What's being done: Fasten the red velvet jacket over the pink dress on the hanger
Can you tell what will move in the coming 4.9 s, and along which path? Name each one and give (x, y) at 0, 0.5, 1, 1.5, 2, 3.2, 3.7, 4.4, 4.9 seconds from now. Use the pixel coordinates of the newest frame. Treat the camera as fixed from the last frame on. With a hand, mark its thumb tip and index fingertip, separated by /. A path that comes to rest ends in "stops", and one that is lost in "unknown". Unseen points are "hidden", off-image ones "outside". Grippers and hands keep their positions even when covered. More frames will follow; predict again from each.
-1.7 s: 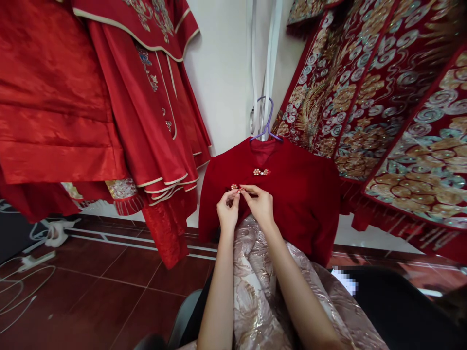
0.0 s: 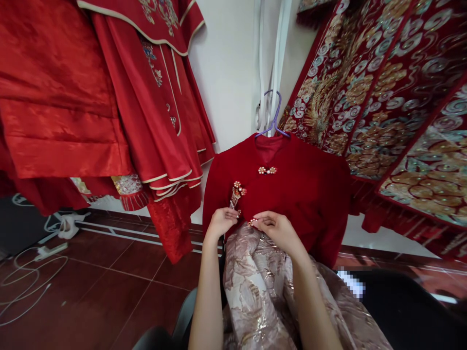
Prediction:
left hand: (237, 222)/(238, 215) (243, 219)/(241, 215) (244, 219)/(241, 216) (239, 216)/(238, 213) (243, 218)/(244, 216) (235, 213)/(235, 211) (246, 220)/(243, 217) (246, 220)/(242, 217) (249, 218)/(246, 221)
right hand: (254, 222)/(253, 218) (247, 215)/(246, 213) (247, 215)/(246, 213) (248, 215)/(249, 212) (249, 215)/(250, 213) (260, 213)/(256, 210) (253, 219)/(249, 214) (253, 218)/(248, 215) (251, 227)/(249, 216)

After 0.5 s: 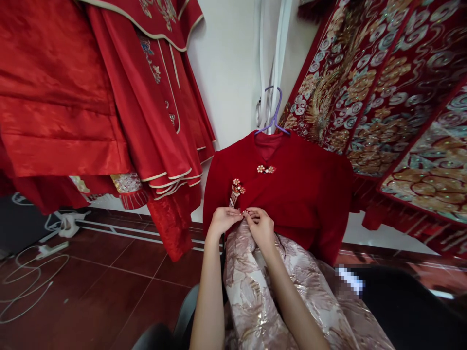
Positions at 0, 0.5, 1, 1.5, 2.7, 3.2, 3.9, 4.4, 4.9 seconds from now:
left hand: (243, 218)/(241, 214) (244, 218)/(241, 215) (239, 215)/(238, 212) (243, 217)/(244, 215) (236, 211)/(235, 210) (246, 219)/(243, 215) (247, 219)/(242, 215) (250, 217)/(247, 220) (239, 188)/(242, 189)
right hand: (247, 213)/(247, 211) (247, 214)/(246, 211) (248, 213)/(250, 210) (249, 213)/(250, 212) (260, 211)/(256, 209) (254, 218)/(249, 212) (254, 217)/(248, 213) (251, 226)/(249, 215) (263, 225)/(264, 219)

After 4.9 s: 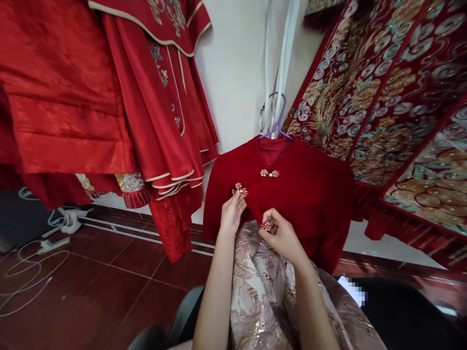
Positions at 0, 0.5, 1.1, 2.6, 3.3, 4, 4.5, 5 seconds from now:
red velvet jacket: (280, 194) (281, 193) (288, 193) (287, 166) (282, 162) (289, 172) (278, 183) (229, 224)
pink brocade dress: (266, 284) (266, 284) (266, 284) (266, 284) (266, 284) (266, 284) (285, 262) (284, 272)
left hand: (241, 191)/(244, 192) (245, 192)/(246, 191) (268, 176)/(270, 173) (226, 163)/(230, 143) (221, 158)/(218, 158) (219, 171)/(220, 169) (235, 154)/(234, 161) (222, 161)/(218, 171)
right hand: (263, 229)/(265, 223) (262, 229)/(263, 224) (278, 232)/(284, 231) (315, 182)/(318, 153) (349, 150)/(350, 144) (350, 171)/(343, 170) (345, 193)/(347, 192) (357, 167)/(350, 166)

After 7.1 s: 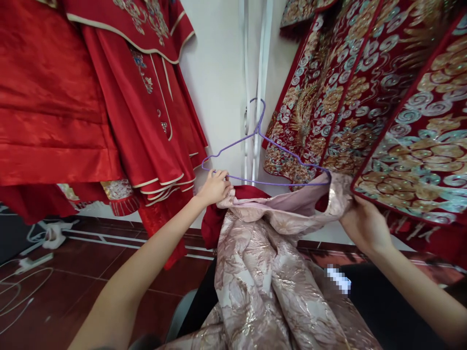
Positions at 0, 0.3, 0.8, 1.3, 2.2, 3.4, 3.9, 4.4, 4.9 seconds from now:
red velvet jacket: (212, 224) (212, 224) (212, 224) (212, 224) (212, 224) (216, 219) (216, 214) (266, 181) (270, 165)
pink brocade dress: (264, 272) (266, 271) (265, 267) (265, 263) (272, 264) (266, 256) stops
left hand: (232, 187)/(229, 189) (239, 191)/(237, 194) (242, 192)/(240, 195) (194, 172)/(197, 176) (218, 157)/(219, 161) (221, 199)/(226, 194) (220, 188)/(223, 185) (211, 171)/(213, 168) (209, 150)/(207, 150)

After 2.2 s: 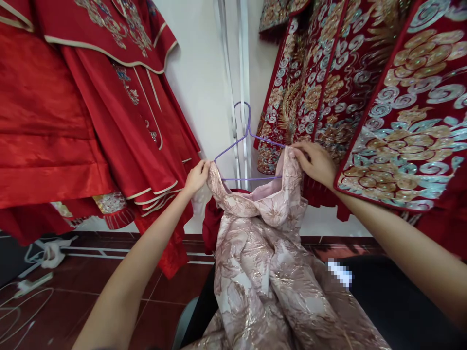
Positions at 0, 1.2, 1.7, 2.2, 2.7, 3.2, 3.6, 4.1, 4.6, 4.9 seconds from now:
red velvet jacket: (212, 222) (211, 223) (211, 218) (254, 182) (253, 168) (253, 170) (248, 171) (248, 171) (247, 172) (244, 174)
pink brocade dress: (263, 264) (255, 257) stops
left hand: (209, 161)/(211, 166) (217, 202)/(221, 198) (215, 192)/(218, 188) (204, 176)/(207, 172) (200, 156)/(198, 156) (206, 167)/(201, 166) (210, 174)/(205, 166) (204, 170)/(200, 166) (203, 167)/(201, 162) (208, 165)/(205, 162)

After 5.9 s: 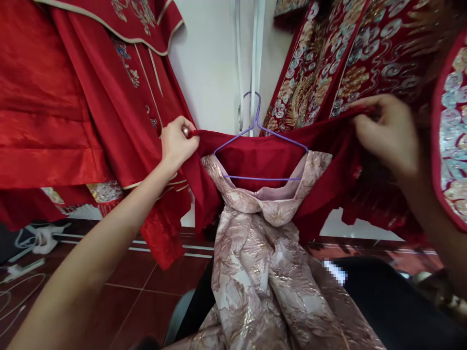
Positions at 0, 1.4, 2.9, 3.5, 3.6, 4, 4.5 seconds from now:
red velvet jacket: (264, 163) (263, 169) (270, 209) (268, 206) stops
left hand: (194, 139)/(194, 134) (229, 166)/(226, 167) (235, 177)/(230, 172) (239, 182)/(244, 177) (241, 182)/(245, 178) (247, 180)/(245, 179) (245, 180)/(245, 180)
right hand: (353, 118)/(346, 115) (287, 207)/(296, 219) (253, 181)/(253, 176) (250, 179)/(248, 177) (252, 178)/(248, 175) (252, 177)/(250, 173) (249, 178)/(255, 169)

